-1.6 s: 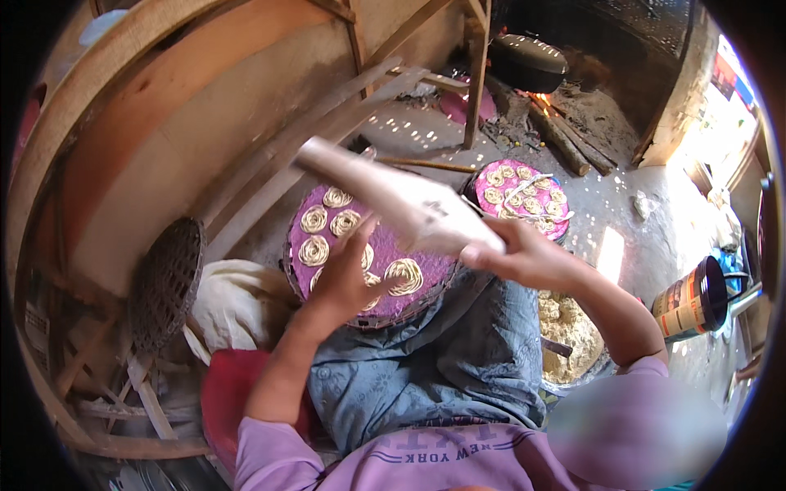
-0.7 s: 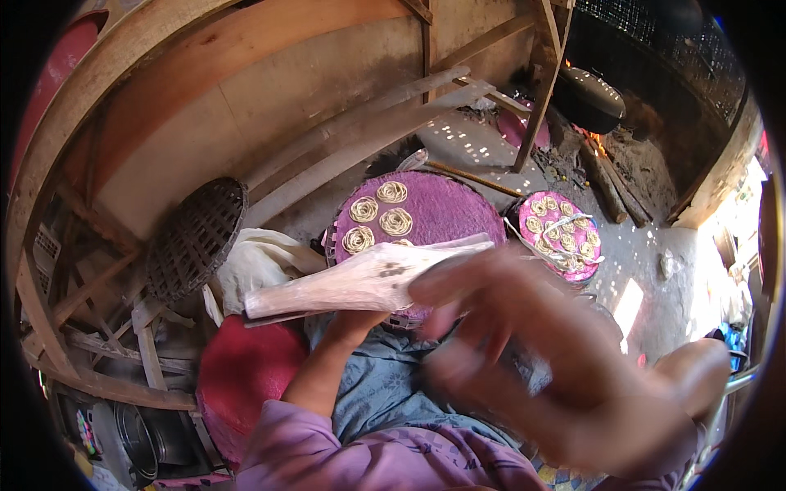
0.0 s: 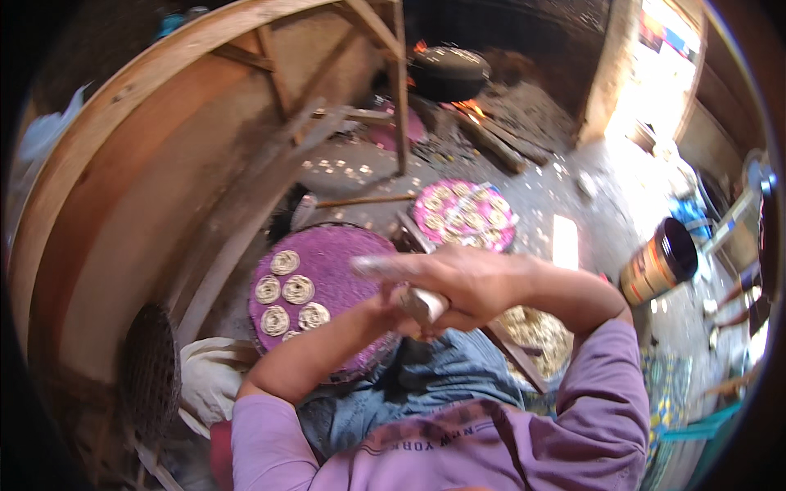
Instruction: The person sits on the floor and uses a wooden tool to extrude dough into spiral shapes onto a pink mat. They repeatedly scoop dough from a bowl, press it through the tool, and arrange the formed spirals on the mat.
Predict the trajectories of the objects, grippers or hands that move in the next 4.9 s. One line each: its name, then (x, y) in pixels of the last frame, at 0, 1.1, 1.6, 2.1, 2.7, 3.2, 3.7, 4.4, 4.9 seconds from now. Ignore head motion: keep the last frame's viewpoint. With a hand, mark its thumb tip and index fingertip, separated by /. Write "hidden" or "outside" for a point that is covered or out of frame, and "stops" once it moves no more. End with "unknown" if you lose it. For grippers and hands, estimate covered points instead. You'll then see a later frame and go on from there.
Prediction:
wooden press plunger with handles: (424, 304) (552, 332) (528, 256) (487, 244) (477, 196) (481, 221) (473, 220) (471, 240) (478, 228)
wooden press body with brass barrel: (461, 301) (470, 270) (495, 215) (477, 160) (536, 234) (550, 254) (543, 237) (542, 226) (535, 227)
dough spatula: (528, 350) (528, 350) (522, 325) (515, 357) (557, 334) (602, 269) (610, 262) (613, 259) (586, 260)
left hand: (461, 303)/(451, 312) (485, 279)/(484, 265) (519, 241)/(517, 217) (495, 183)/(484, 163) (539, 244)/(537, 220) (549, 261)/(548, 242) (551, 253)/(541, 230) (555, 234)/(550, 222) (546, 231)/(540, 218)
right hand: (425, 311)/(386, 243) (594, 304)/(586, 308) (517, 321)/(515, 329) (519, 360)/(520, 356) (568, 351)/(561, 360) (605, 283)/(602, 278) (616, 289)/(611, 273) (626, 295)/(623, 275) (596, 299)/(596, 285)

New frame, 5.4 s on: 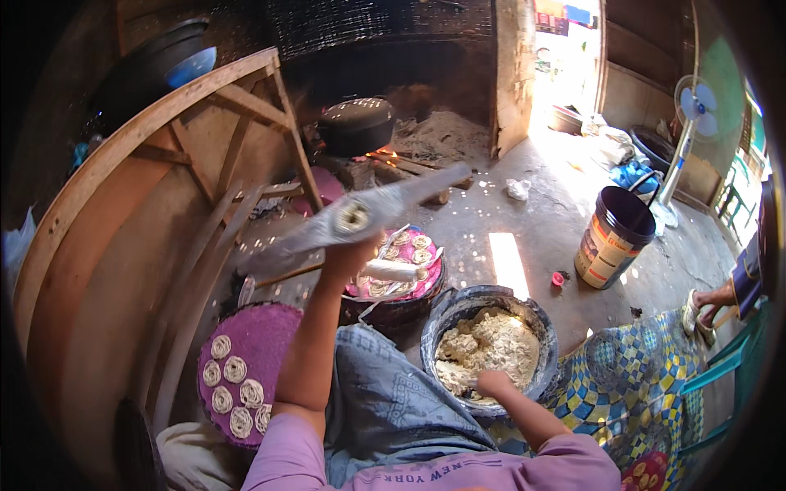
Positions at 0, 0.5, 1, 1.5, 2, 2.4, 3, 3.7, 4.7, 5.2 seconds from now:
wooden press plunger with handles: (368, 268) (350, 350) (273, 307) (244, 328) (256, 312) (240, 323) (257, 317) (226, 318) (237, 476) (225, 424)
wooden press body with brass barrel: (351, 218) (246, 279) (258, 365) (253, 363) (262, 341) (250, 345) (266, 338) (242, 335) (219, 459) (258, 394)
left hand: (378, 230)/(371, 221) (255, 288)/(259, 286) (284, 368)/(269, 348) (285, 384)/(269, 354) (179, 326)/(190, 308) (169, 343)/(179, 328) (184, 331)/(193, 320) (152, 358)/(160, 349) (124, 464)/(150, 483) (108, 416)/(131, 422)
right hand: (479, 383)/(483, 382) (374, 306)/(326, 351) (287, 355)/(279, 293) (269, 341)/(287, 350) (268, 298)/(299, 332) (249, 309)/(287, 337) (270, 298)/(303, 329) (292, 347)/(277, 349) (289, 350)/(269, 357) (248, 352)/(254, 370)

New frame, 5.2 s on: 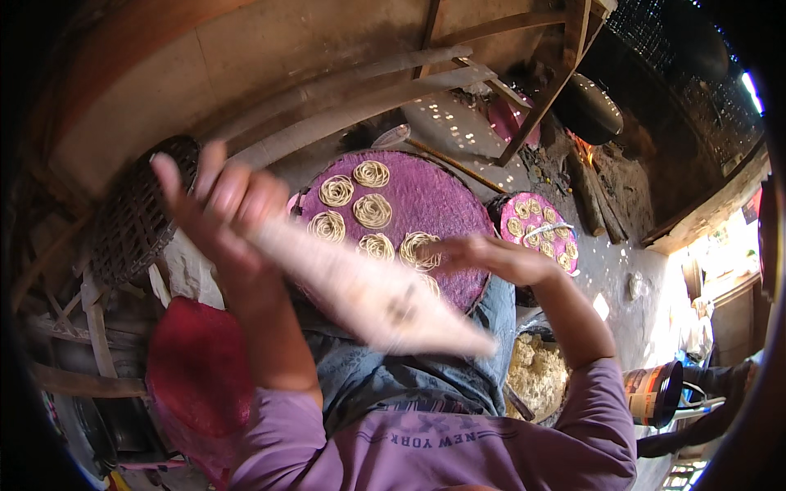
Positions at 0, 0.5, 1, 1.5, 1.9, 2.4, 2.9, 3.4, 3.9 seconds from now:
wooden press plunger with handles: (381, 301) (501, 219) (499, 210) (503, 225) (489, 211) (497, 192) (494, 174) (502, 189) (485, 179)
wooden press body with brass barrel: (427, 281) (490, 246) (484, 238) (491, 248) (480, 236) (487, 213) (487, 198) (492, 208) (476, 200)
left hand: (156, 154)/(201, 194) (382, 144)/(423, 146) (371, 123)/(413, 133) (386, 142)/(415, 152) (366, 140)/(386, 152) (375, 118)/(417, 125) (371, 113)/(411, 119) (388, 120)/(417, 131) (364, 123)/(388, 134)
right hand: (468, 233)/(430, 245) (533, 227)/(526, 275) (538, 228)/(532, 277) (553, 226)/(505, 251) (492, 244)/(468, 258) (532, 197)/(527, 243) (532, 182)/(535, 229) (557, 183)/(532, 221) (491, 210)/(473, 220)

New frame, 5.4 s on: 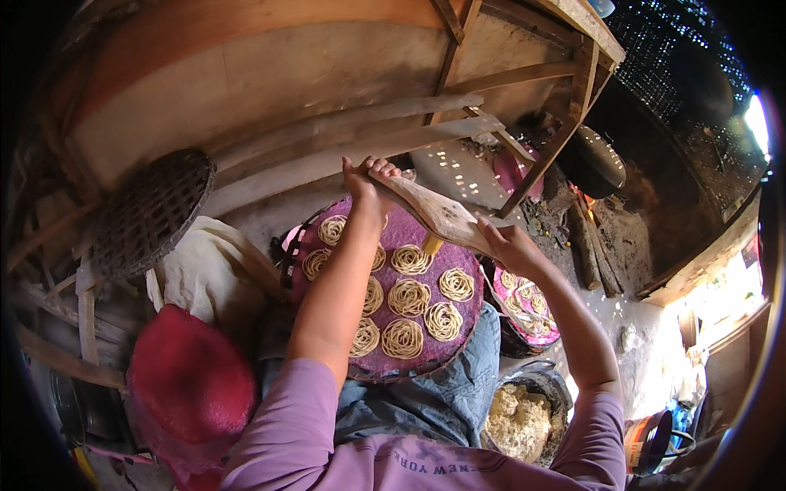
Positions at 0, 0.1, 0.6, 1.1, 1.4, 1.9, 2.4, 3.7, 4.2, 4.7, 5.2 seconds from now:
wooden press plunger with handles: (442, 216) (447, 215) (450, 214) (467, 202) (488, 207) (539, 403) (570, 446) hidden (558, 325) (551, 304) (565, 315)
wooden press body with brass barrel: (435, 237) (437, 236) (436, 230) (451, 218) (463, 222) (521, 414) (518, 414) (600, 340) (568, 388) (574, 361) (604, 350)
dough spatula: (489, 444) (489, 444) (489, 444) (489, 444) (489, 444) (489, 444) (489, 444) (487, 431) (601, 427) (620, 420) (630, 400)
left hand: (340, 158)/(369, 160) (350, 153)/(383, 157) (434, 212)/(428, 225) (406, 232)/(394, 227) (422, 238)/(421, 197) (521, 441)/(506, 439) (493, 418)/(493, 410) (597, 346)/(611, 331) (573, 384)/(578, 374) (580, 364)/(583, 347) (607, 363)/(614, 339)
right hand: (481, 221)/(488, 251) (485, 223)/(489, 254) (488, 227)/(484, 255) (502, 226)/(490, 244) (533, 245)/(512, 270) (548, 384)/(533, 364) (619, 395)/(614, 383) (484, 435)/(482, 433) (595, 446)/(601, 436) (606, 454)/(613, 444) (609, 434)/(618, 425)

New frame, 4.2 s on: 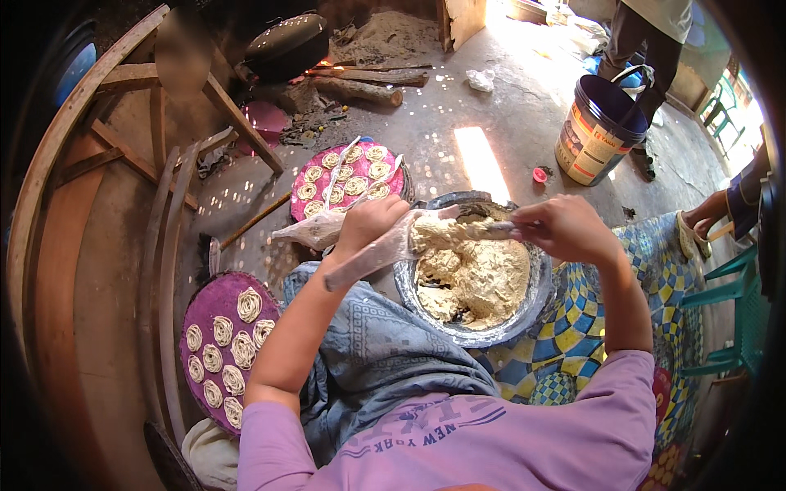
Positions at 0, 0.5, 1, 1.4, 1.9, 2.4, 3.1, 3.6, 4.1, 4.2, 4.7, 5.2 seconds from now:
wooden press plunger with handles: (317, 230) (284, 235) (286, 237) (249, 223) (313, 328) (183, 334) (145, 265) (157, 292) (162, 290) (162, 282) (169, 269) (171, 262)
wooden press body with brass barrel: (411, 236) (379, 217) (372, 184) (322, 168) (176, 270) (238, 370) (168, 310) (174, 304) (177, 301) (180, 292) (182, 288) (184, 280)
dough spatula: (481, 228) (461, 225) (456, 182) (454, 276) (461, 295) (468, 313) stops
left hand: (411, 227)/(402, 216) (390, 209)/(366, 201) (394, 185)/(365, 164) (332, 164)/(308, 156) (194, 288)/(194, 278) (268, 363)/(253, 340) (86, 313)/(91, 272) (126, 334)/(125, 318) (125, 328)/(127, 316) (129, 319)/(131, 307) (177, 280)/(193, 273) (197, 295)/(201, 293)
right hand: (518, 234)/(512, 216) (521, 249)/(513, 231) (501, 222)/(500, 200) (475, 283)/(480, 281) (320, 283)/(291, 352) (223, 368)/(186, 309) (177, 230)/(220, 293) (163, 271)/(195, 284) (164, 271)/(201, 282) (166, 264)/(202, 272) (186, 255)/(210, 267) (189, 253)/(213, 260)

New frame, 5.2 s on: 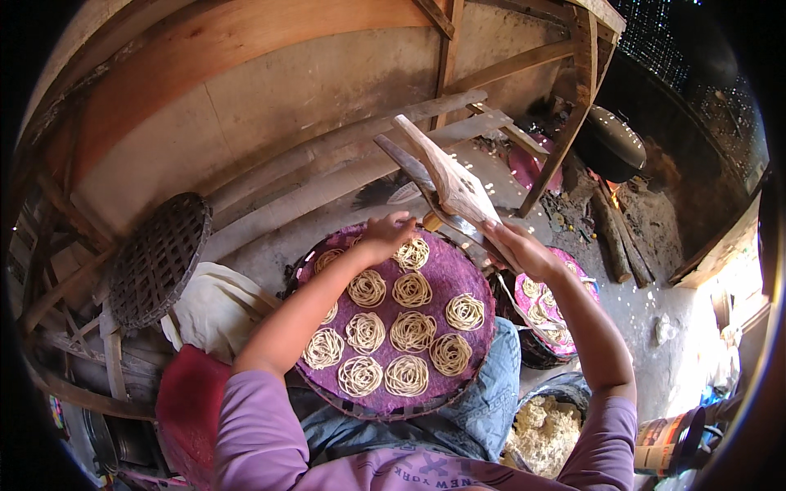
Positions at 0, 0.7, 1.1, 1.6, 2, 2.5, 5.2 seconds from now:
wooden press plunger with handles: (457, 189) (477, 220) (474, 209) (490, 226) (497, 227) (523, 217) hidden
wooden press body with brass barrel: (445, 215) (472, 247) (470, 238) (481, 251) (483, 246) (504, 232) hidden
round red mesh mat: (193, 399) (193, 399) (193, 399) (193, 399) (193, 399) (193, 399) (116, 433)
left hand: (415, 224)/(409, 221) (370, 159)/(402, 159) (361, 147)/(392, 150) (403, 154)/(443, 163) (462, 222)/(468, 242) (435, 261)/(437, 231) (80, 417)/(70, 390)
right hand: (491, 219)/(485, 241) (513, 234)/(501, 270) (519, 224)/(511, 266) (535, 253)/(519, 280) (538, 259)/(525, 284) (554, 265)/(536, 279) (682, 292)/(666, 256)

